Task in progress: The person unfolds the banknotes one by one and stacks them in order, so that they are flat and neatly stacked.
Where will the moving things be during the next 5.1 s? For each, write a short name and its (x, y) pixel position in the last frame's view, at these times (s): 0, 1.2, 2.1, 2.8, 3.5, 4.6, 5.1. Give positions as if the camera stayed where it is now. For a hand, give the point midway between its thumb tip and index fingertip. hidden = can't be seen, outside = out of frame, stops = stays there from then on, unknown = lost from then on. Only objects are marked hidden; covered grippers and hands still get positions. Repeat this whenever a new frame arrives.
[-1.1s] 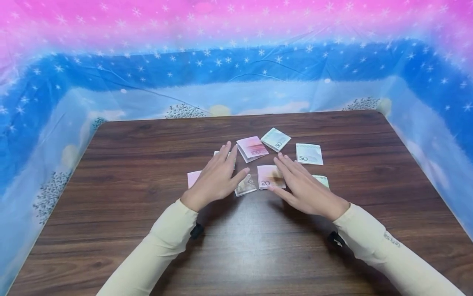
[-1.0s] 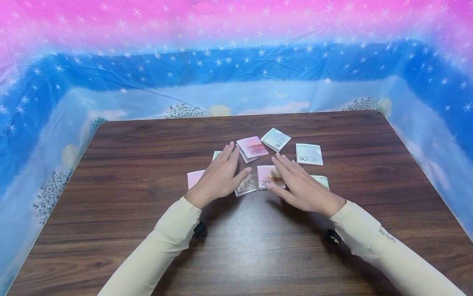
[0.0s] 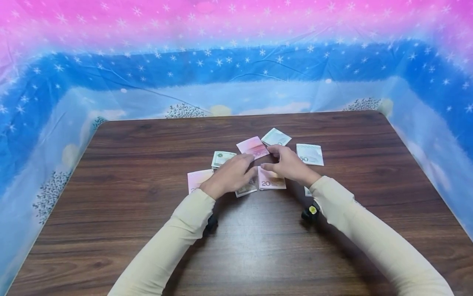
pink 100 banknote: (253, 148) (252, 147) (259, 153) (245, 186) (248, 189) (252, 196) (254, 198)
left hand: (250, 167) (249, 166) (237, 166) (233, 188) (237, 186) (240, 189) (230, 192)
right hand: (259, 156) (259, 147) (268, 154) (255, 187) (248, 190) (250, 196) (262, 193)

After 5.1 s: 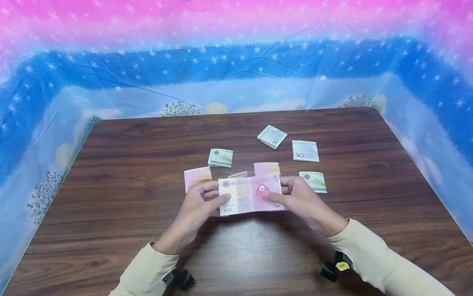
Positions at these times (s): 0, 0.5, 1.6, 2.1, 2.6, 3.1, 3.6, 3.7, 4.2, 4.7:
pink 100 banknote: (251, 194) (252, 197) (251, 213) stops
left hand: (226, 189) (223, 194) (222, 209) (222, 205) (217, 194) stops
right hand: (258, 189) (263, 193) (269, 206) (268, 201) (290, 169) (306, 151) (303, 147) (303, 147) (306, 145) (312, 143)

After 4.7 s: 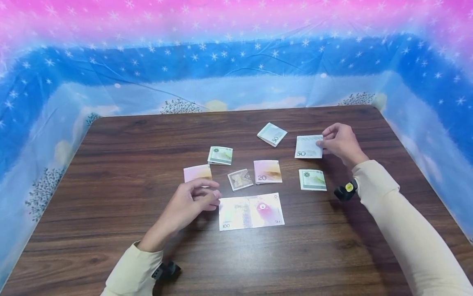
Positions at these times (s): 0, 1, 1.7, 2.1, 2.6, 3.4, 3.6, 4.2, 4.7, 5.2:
green 50 banknote: (309, 146) (263, 184) (252, 187) (251, 186) (249, 185) (247, 187) (249, 188) (253, 187) (252, 190) (249, 196)
left hand: (215, 190) (232, 184) (235, 185) (236, 182) (241, 181) (239, 180) (235, 181) (228, 181) (226, 183) (222, 191)
right hand: (312, 141) (268, 172) (258, 177) (253, 181) (245, 185) (246, 186) (252, 184) (262, 181) (261, 183) (267, 184)

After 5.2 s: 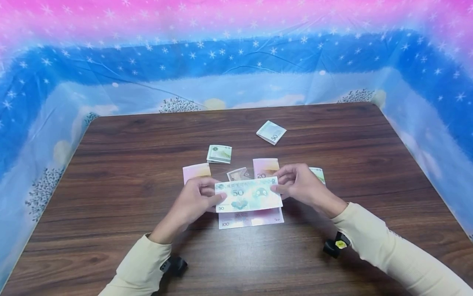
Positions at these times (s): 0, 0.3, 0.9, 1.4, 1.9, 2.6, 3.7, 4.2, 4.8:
green 50 banknote: (248, 195) (250, 202) (251, 209) stops
green 50 banknote: (271, 132) (271, 132) (271, 132) (271, 132) (271, 132) (271, 132) (270, 131) (268, 127) (245, 151)
left hand: (222, 190) (223, 197) (223, 202) (224, 200) (219, 189) (214, 180) (215, 181) (221, 179) (226, 174)
right hand: (266, 183) (267, 188) (268, 196) (269, 194) (275, 160) (276, 134) (277, 128) (274, 125) (256, 150)

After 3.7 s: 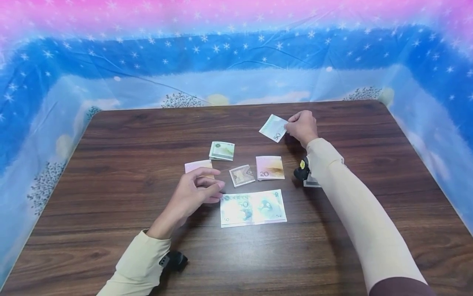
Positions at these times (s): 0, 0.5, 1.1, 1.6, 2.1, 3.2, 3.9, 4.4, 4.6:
green 50 banknote: (273, 128) (272, 124) (249, 149) (242, 165) (244, 175) (244, 181) (249, 184) (250, 189) (253, 195)
left hand: (218, 179) (223, 177) (229, 172) (230, 171) (232, 176) (234, 175) (222, 179) (223, 184) (225, 192)
right hand: (281, 126) (278, 123) (260, 148) (253, 165) (246, 175) (246, 183) (260, 183) (265, 183) (270, 187)

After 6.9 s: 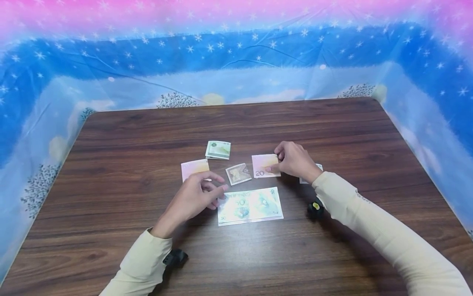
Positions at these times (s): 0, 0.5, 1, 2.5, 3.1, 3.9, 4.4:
pink and tan 20 banknote: (266, 166) (267, 165) (269, 161) (245, 177) (243, 178) (245, 180) (247, 182)
left hand: (222, 185) (224, 186) (223, 185) (231, 173) (239, 175) (228, 172) (224, 175)
right hand: (266, 161) (268, 160) (273, 153) (246, 173) (236, 179) (253, 178) (255, 177)

